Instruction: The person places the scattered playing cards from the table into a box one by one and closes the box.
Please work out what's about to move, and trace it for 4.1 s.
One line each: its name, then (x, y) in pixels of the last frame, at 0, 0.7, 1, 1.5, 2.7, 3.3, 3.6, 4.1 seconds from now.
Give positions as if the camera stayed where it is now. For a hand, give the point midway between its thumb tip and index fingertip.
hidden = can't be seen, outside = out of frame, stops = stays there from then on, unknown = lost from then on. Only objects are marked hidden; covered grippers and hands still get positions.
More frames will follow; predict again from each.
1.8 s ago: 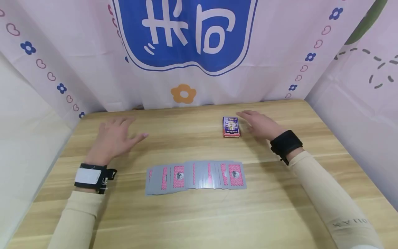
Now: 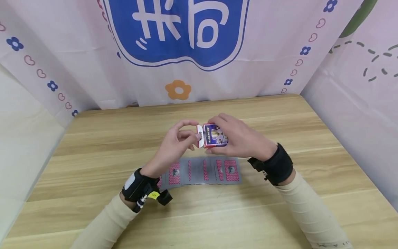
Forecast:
blue and red playing card box: (216, 136) (215, 132) (213, 134) (216, 131) (219, 135) (244, 129) (252, 129) (249, 132)
left hand: (193, 129) (196, 133) (196, 134) (194, 132) (197, 133) (211, 150) (227, 167) (228, 167)
right hand: (202, 139) (197, 135) (196, 134) (200, 131) (201, 138) (226, 131) (234, 131) (232, 134)

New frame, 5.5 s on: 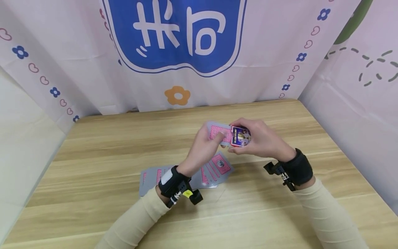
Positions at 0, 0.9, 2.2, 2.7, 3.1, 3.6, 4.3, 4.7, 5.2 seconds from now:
pink-backed playing card: (220, 164) (220, 164) (220, 163) (219, 147) (217, 128) (220, 131) (230, 135) hidden hidden
left hand: (219, 130) (223, 142) (211, 163) (214, 146) (213, 125) (215, 129) (217, 136) (222, 145) (214, 137)

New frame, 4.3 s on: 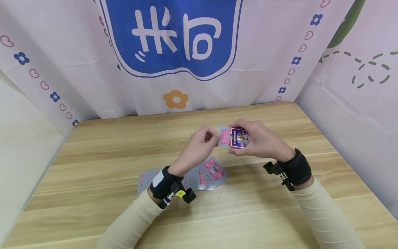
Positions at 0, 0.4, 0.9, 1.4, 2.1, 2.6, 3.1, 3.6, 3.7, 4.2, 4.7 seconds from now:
pink-backed playing card: (214, 169) (214, 169) (214, 169) (215, 170) (214, 166) (210, 135) (213, 136) (213, 136) (214, 137) (224, 139) hidden
left hand: (213, 138) (218, 147) (211, 139) (208, 167) (212, 165) (206, 131) (208, 129) (207, 129) (207, 131) (212, 135) (217, 146)

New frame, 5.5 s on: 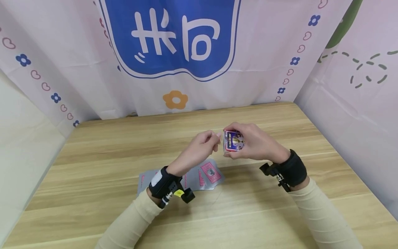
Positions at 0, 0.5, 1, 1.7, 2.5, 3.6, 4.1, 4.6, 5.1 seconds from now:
pink-backed playing card: (211, 172) (213, 173) (212, 172) (212, 170) (207, 147) (211, 140) (218, 142) (223, 141) hidden
left hand: (213, 141) (205, 170) (205, 170) (207, 168) (203, 145) (203, 130) (210, 135) (215, 142) (216, 143)

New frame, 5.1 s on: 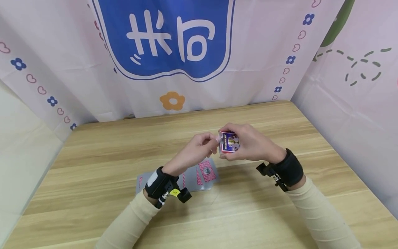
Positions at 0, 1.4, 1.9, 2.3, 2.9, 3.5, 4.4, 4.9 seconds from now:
pink-backed playing card: (207, 171) (208, 170) (207, 170) (206, 164) (204, 137) (209, 137) (219, 139) hidden
left hand: (212, 143) (202, 167) (203, 169) (200, 159) (198, 130) (203, 130) (211, 142) (213, 146)

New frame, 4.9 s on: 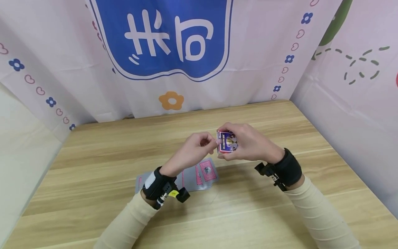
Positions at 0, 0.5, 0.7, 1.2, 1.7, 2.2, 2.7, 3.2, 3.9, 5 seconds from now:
pink-backed playing card: (208, 170) (208, 170) (208, 170) (208, 170) (208, 167) (208, 151) (203, 133) (206, 134) (219, 135) hidden
left hand: (212, 145) (206, 140) (203, 152) (201, 168) (200, 169) (203, 150) (199, 129) (202, 130) (205, 136) (204, 138)

